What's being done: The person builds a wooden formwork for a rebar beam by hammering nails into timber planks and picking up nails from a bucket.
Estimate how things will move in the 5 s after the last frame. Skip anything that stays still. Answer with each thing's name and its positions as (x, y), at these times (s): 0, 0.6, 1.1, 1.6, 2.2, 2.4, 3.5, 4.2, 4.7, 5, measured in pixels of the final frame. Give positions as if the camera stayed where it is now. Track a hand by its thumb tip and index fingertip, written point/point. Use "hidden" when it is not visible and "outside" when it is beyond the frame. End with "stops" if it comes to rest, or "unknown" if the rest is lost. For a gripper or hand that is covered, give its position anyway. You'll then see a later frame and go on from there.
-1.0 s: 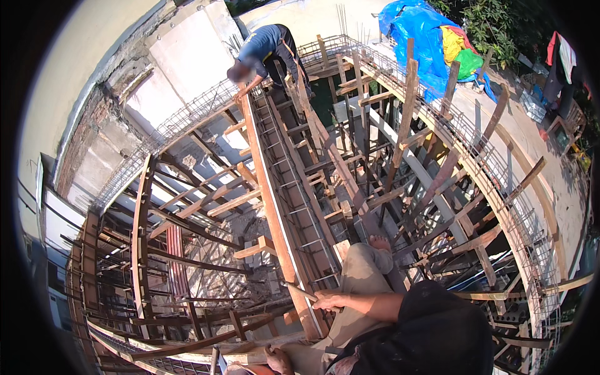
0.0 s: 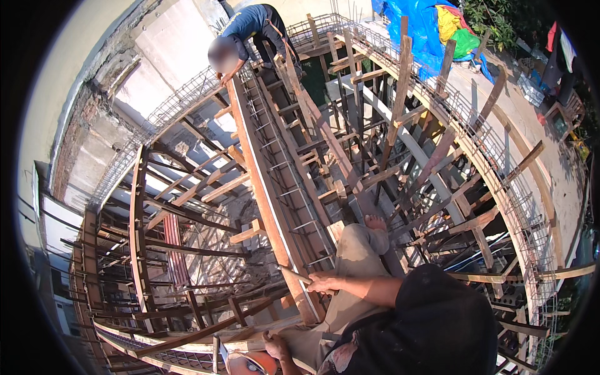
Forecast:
wooden-handled hammer: (302, 277) (309, 267) (314, 265) (315, 264) (307, 270) (308, 272) stops
right hand: (306, 290)/(313, 286) (312, 279)/(318, 274) (318, 279)/(321, 274) (318, 278)/(322, 274) (315, 283)/(321, 278) stops

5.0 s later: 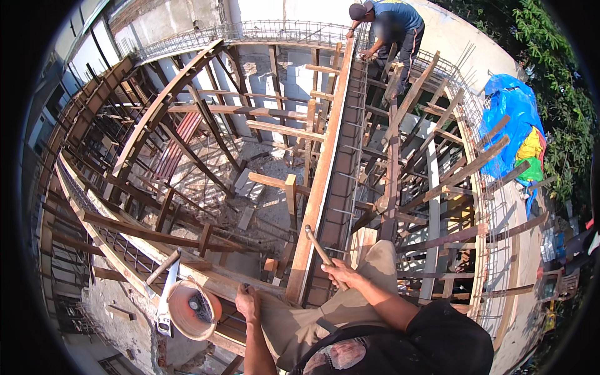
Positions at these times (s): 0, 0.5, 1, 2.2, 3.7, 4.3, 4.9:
wooden-handled hammer: (324, 256) (319, 255) (317, 254) (314, 254) stops
right hand: (321, 267)/(327, 268) (317, 267)/(322, 268) (313, 266)/(320, 269) (310, 266)/(317, 268) stops

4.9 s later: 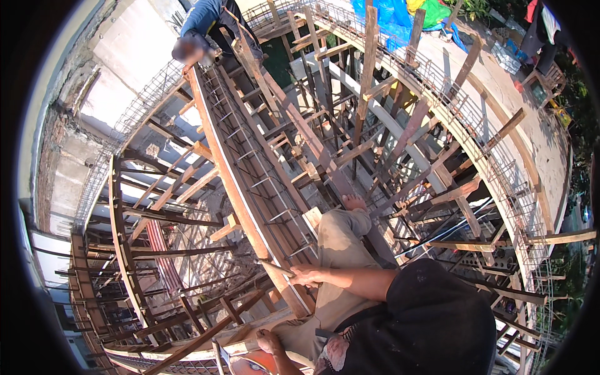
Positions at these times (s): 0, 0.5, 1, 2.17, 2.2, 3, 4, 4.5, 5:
wooden-handled hammer: (284, 272) (286, 272) (287, 271) (272, 294) (270, 302) (282, 329) (279, 338) (273, 334) (263, 254)
wooden-handled hatchet: (218, 358) (218, 358) (218, 358) (218, 358) (218, 358) (221, 361) (199, 276) (229, 120) (222, 95)
left hand: (263, 329)/(264, 331) (264, 331)/(264, 331) (267, 330)/(267, 330) (267, 336)/(262, 331) (267, 337)/(264, 333) (275, 323)/(282, 322) (275, 333)/(279, 330) (268, 328)/(272, 328) (261, 245)/(266, 251)
right hand: (289, 282)/(294, 279) (288, 283)/(294, 279) (292, 283)/(297, 278) (293, 300)/(285, 293) (292, 305)/(282, 298) (225, 341)/(216, 339) (228, 271)/(238, 269) (246, 120)/(248, 121) (242, 83)/(242, 87)

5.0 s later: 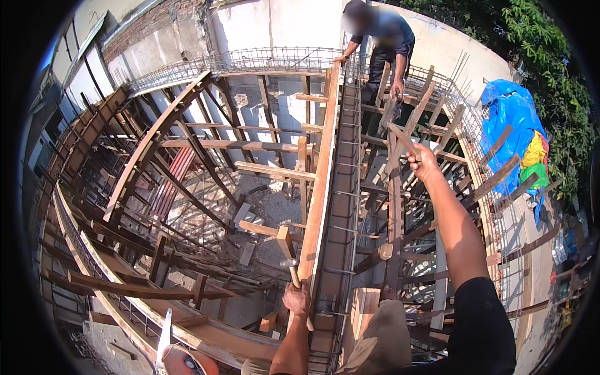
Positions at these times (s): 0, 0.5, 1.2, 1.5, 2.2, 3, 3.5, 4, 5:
wooden-handled hammer: (298, 289) (303, 284) (301, 287) (295, 288) (308, 314) (289, 319) (289, 318) (288, 319) (290, 324)
wooden-handled hatchet: (404, 140) (390, 117) (386, 101) hidden hidden hidden hidden hidden hidden
small bunch of nails: hidden hidden hidden hidden hidden (283, 325) (303, 330) (307, 333) (308, 333)
left hand: (305, 281)/(302, 288) (310, 277)/(305, 281) (308, 280)/(303, 285) (304, 279)/(299, 284) (310, 315)/(307, 317) (286, 329)/(288, 326) (306, 331)/(307, 333) stops
right hand: (415, 141)/(411, 144) (407, 120)/(402, 123) (396, 105)/(391, 107) (358, 143)/(354, 144) (326, 343)/(327, 340) (300, 341)/(301, 336) (290, 333)/(295, 332) (284, 329)/(295, 322) (285, 327)/(297, 322)

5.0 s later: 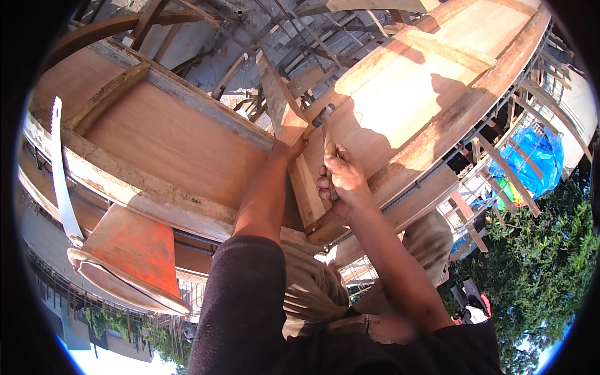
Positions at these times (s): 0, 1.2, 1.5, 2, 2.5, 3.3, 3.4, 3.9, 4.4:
wooden-handled hammer: (329, 146) (372, 88) (334, 142) (344, 140) (347, 121) (348, 135) (376, 87) (343, 107) (342, 130)
left hand: (307, 140)/(304, 139) (305, 140)/(304, 133) (303, 140)/(302, 132) (209, 181)/(216, 165) (192, 169)/(186, 154) (203, 162)/(195, 147) (201, 169)/(193, 153) (201, 168)/(194, 152) (202, 163)/(194, 146)
right hand: (326, 156)/(336, 144) (339, 135)/(366, 109) (325, 163)/(338, 148) (336, 149)/(337, 144) (330, 148)/(340, 138) (339, 142)/(338, 146) (368, 108)/(368, 109) (340, 123)/(342, 126) (335, 140)/(331, 148)

